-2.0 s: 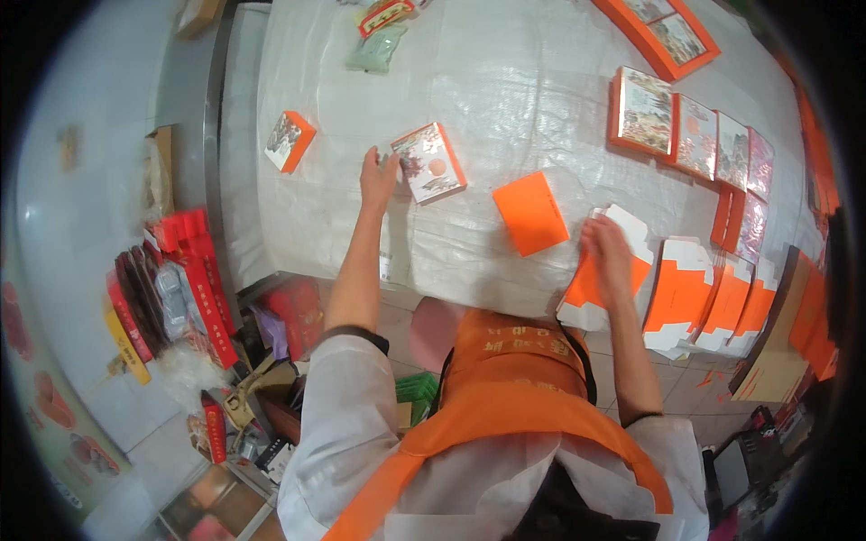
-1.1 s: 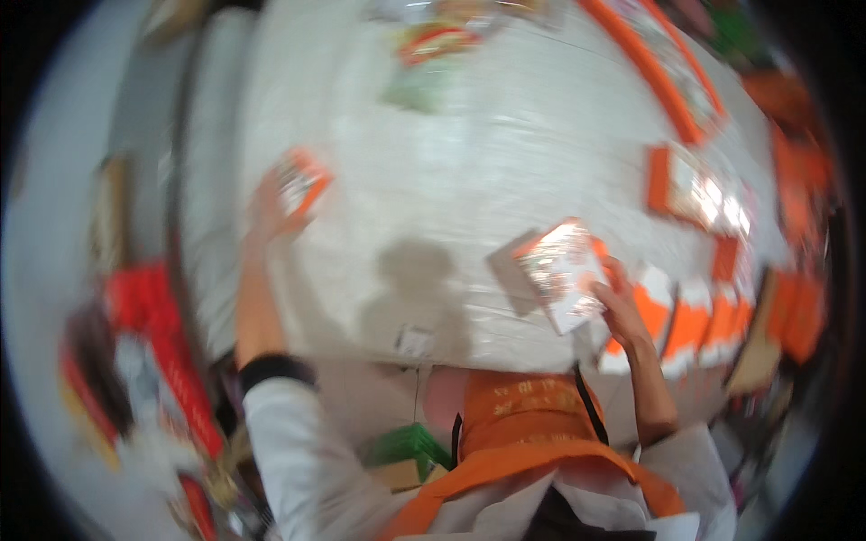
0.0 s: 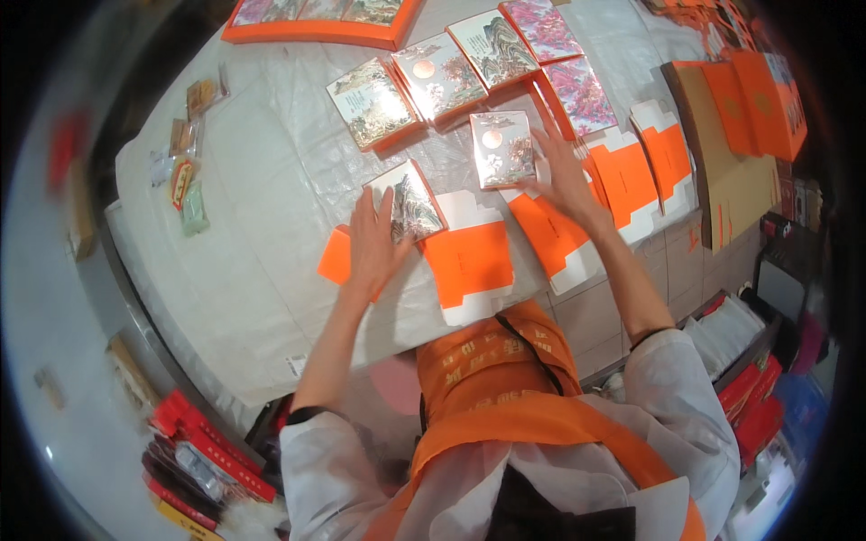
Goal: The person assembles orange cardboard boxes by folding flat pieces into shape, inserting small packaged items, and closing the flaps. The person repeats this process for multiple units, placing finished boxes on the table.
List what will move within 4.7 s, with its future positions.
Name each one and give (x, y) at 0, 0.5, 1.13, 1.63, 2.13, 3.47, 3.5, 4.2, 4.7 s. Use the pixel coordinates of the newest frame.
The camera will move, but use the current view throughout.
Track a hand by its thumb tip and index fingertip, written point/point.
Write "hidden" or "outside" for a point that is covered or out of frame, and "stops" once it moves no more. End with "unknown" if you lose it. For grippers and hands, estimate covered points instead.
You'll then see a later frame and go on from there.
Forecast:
orange box with red sun picture: (502, 149) (477, 163) (476, 138) (471, 143) stops
orange box with mountain picture: (406, 203) (394, 177) (384, 185) (362, 200) (362, 200) hidden hidden hidden hidden
orange box with mountain picture: (338, 256) (338, 256) (338, 256) (346, 269) (368, 277) (403, 171) stops
left hand: (409, 235)/(401, 189) (407, 218)/(401, 187) (415, 220)/(408, 195) (364, 271)/(357, 266) (407, 305)/(396, 284) (397, 187)/(389, 177) (397, 187)/(387, 175) (535, 273)/(528, 252) (620, 213)/(607, 199)
right hand: (521, 176)/(526, 128) (491, 188)/(475, 136) (494, 175)/(492, 139) (377, 261)/(372, 235) (437, 211)/(390, 230) (440, 185)/(439, 167) (440, 182)/(437, 164) (578, 255)/(587, 232) (616, 216)/(626, 188)

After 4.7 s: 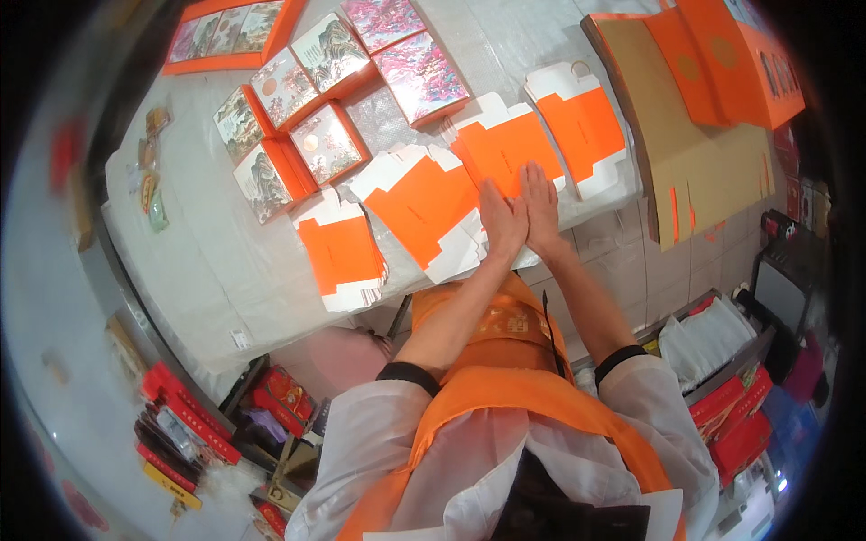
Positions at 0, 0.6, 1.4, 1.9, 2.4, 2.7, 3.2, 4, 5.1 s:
flat orange carton with autumn landscape: (509, 151) (509, 151) (511, 153) (507, 161) (577, 178) (560, 187) (539, 210) (516, 168) (516, 168)
left hand: (512, 198)/(498, 183) (500, 191)/(493, 180) (506, 200)/(502, 187) (525, 212)/(520, 204) (576, 232)/(565, 201) (498, 221)/(499, 190) (451, 241)/(453, 212) (423, 240)/(414, 225) (566, 139)/(564, 137)
right hand: (516, 201)/(527, 169) (508, 211)/(519, 170) (522, 204)/(519, 181) (529, 197)/(525, 198) (606, 202)/(594, 191) (595, 208)/(586, 194) (588, 225)/(579, 203) (467, 230)/(470, 203) (570, 161)/(582, 135)

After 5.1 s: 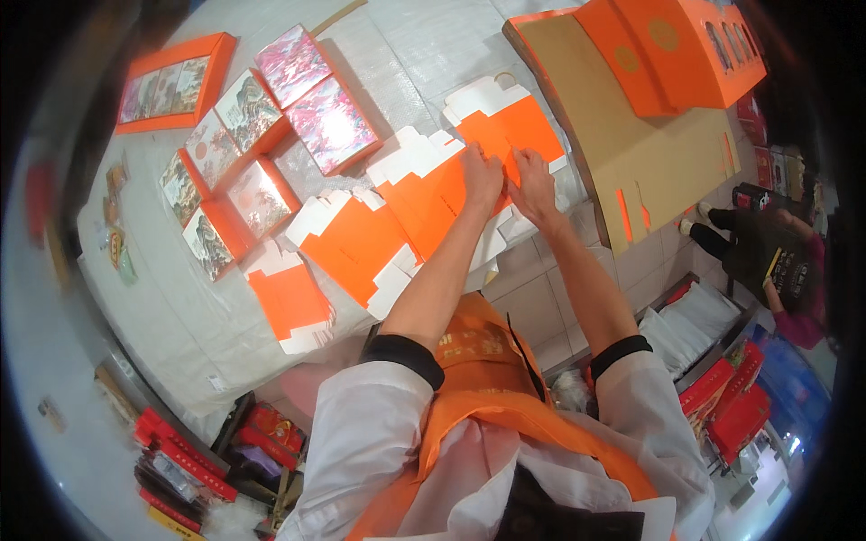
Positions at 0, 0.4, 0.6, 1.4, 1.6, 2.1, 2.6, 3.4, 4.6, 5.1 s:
orange carton with red sun picture: (511, 135) (512, 133) (523, 128) (370, 312) (326, 354) (309, 472) (325, 492) (319, 513) (332, 508) (259, 482)
left hand: (495, 158)/(493, 156) (497, 147)/(496, 154) (496, 142)/(501, 155) (351, 314)/(368, 303) (342, 349)/(356, 321) (331, 451)/(288, 387) (322, 438)/(315, 409) (316, 463)/(295, 443) (321, 452)/(327, 438) (285, 449)/(268, 405)
right hand: (505, 179)/(516, 149) (516, 178)/(513, 151) (539, 193)/(541, 171) (437, 322)/(425, 297) (384, 358)/(374, 342) (366, 433)/(354, 389) (368, 434)/(355, 433) (387, 445)/(360, 444) (383, 442)/(364, 446) (255, 424)/(240, 426)

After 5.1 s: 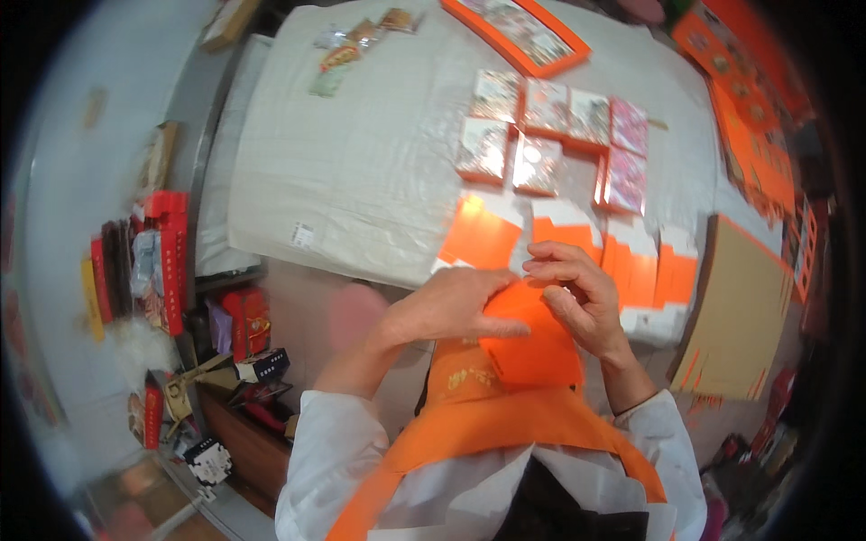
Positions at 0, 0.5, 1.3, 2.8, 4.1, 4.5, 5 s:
orange carton with red sun picture: (530, 333) (354, 210) (338, 205) (492, 379) (501, 363) stops
green snack packet: (326, 83) (326, 83) (373, 106) (501, 364) hidden hidden hidden
left hand: (516, 329)/(509, 288) (318, 217)/(327, 225) (315, 216)/(309, 214) (482, 339)/(499, 336) (497, 329)/(508, 318) (496, 326)/(508, 316) (497, 321)/(507, 308)
right hand: (552, 288)/(537, 278) (381, 109)/(363, 97) (364, 104)/(390, 91) (529, 372)/(535, 362) (550, 337)/(539, 330) (555, 337)/(539, 327) (557, 328)/(536, 320)

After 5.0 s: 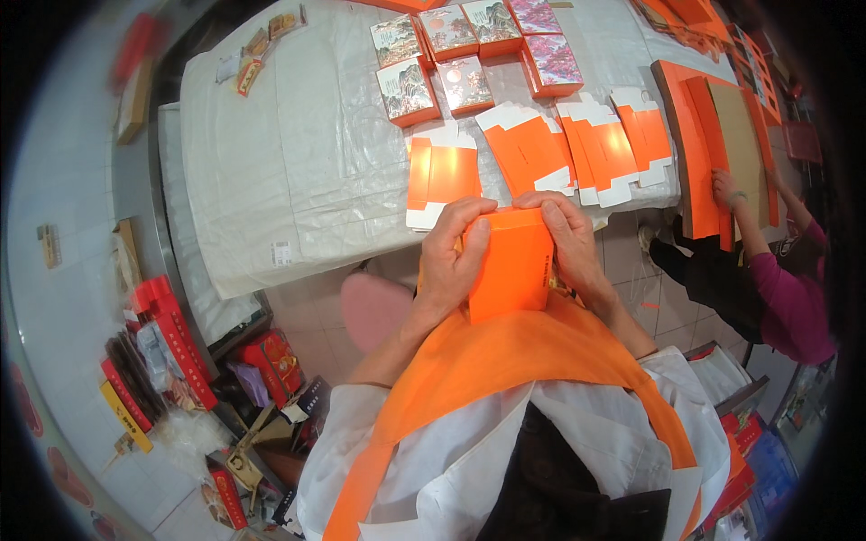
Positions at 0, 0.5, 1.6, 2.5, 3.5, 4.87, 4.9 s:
orange carton with red sun picture: (510, 264) (511, 266) (463, 154) (469, 80) (461, 77) stops
stack of flat orange cartons: (442, 174) (442, 174) (442, 174) (442, 174) (448, 177) (465, 179) (465, 177)
left hand: (483, 224)/(487, 208) (483, 227)/(490, 213) (498, 176)/(435, 150) (401, 123)/(386, 124) (443, 204)/(432, 189) (451, 192)/(443, 189) (449, 192)/(441, 189)
right hand: (546, 204)/(523, 207) (541, 213)/(521, 215) (504, 176)/(510, 147) (501, 91)/(503, 88) (475, 203)/(484, 176) (502, 186)/(519, 154) (495, 193)/(506, 158)

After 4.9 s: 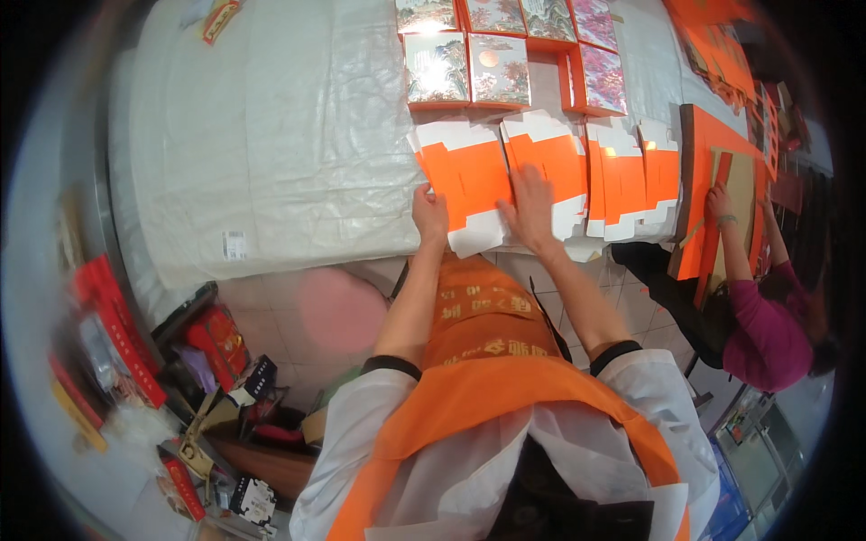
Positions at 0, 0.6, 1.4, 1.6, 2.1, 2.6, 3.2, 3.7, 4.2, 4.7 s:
flat orange carton with autumn landscape: (622, 184) (622, 184) (622, 184) (622, 184) (622, 184) (622, 184) (613, 176) (668, 199) (619, 213) (621, 252)
flat orange carton with mountain picture: (547, 168) (513, 181) (572, 206) (588, 213) (540, 205) (558, 179) stops
left hand: (443, 193)/(431, 186) (520, 220)/(516, 190) (516, 215)/(519, 211) (529, 227)/(532, 229) (484, 213)/(492, 219) (428, 196)/(426, 196) (454, 202)/(447, 192) (513, 205)/(513, 196) (605, 240)/(598, 219) (584, 259)/(586, 250)
right hand: (497, 205)/(518, 169) (543, 205)/(518, 191) (559, 244)/(539, 243) (587, 251)/(569, 242) (549, 244)/(531, 232) (536, 211)/(557, 191) (592, 196)/(616, 180) (673, 214)/(684, 201) (589, 281)/(592, 255) (619, 279)/(606, 265)

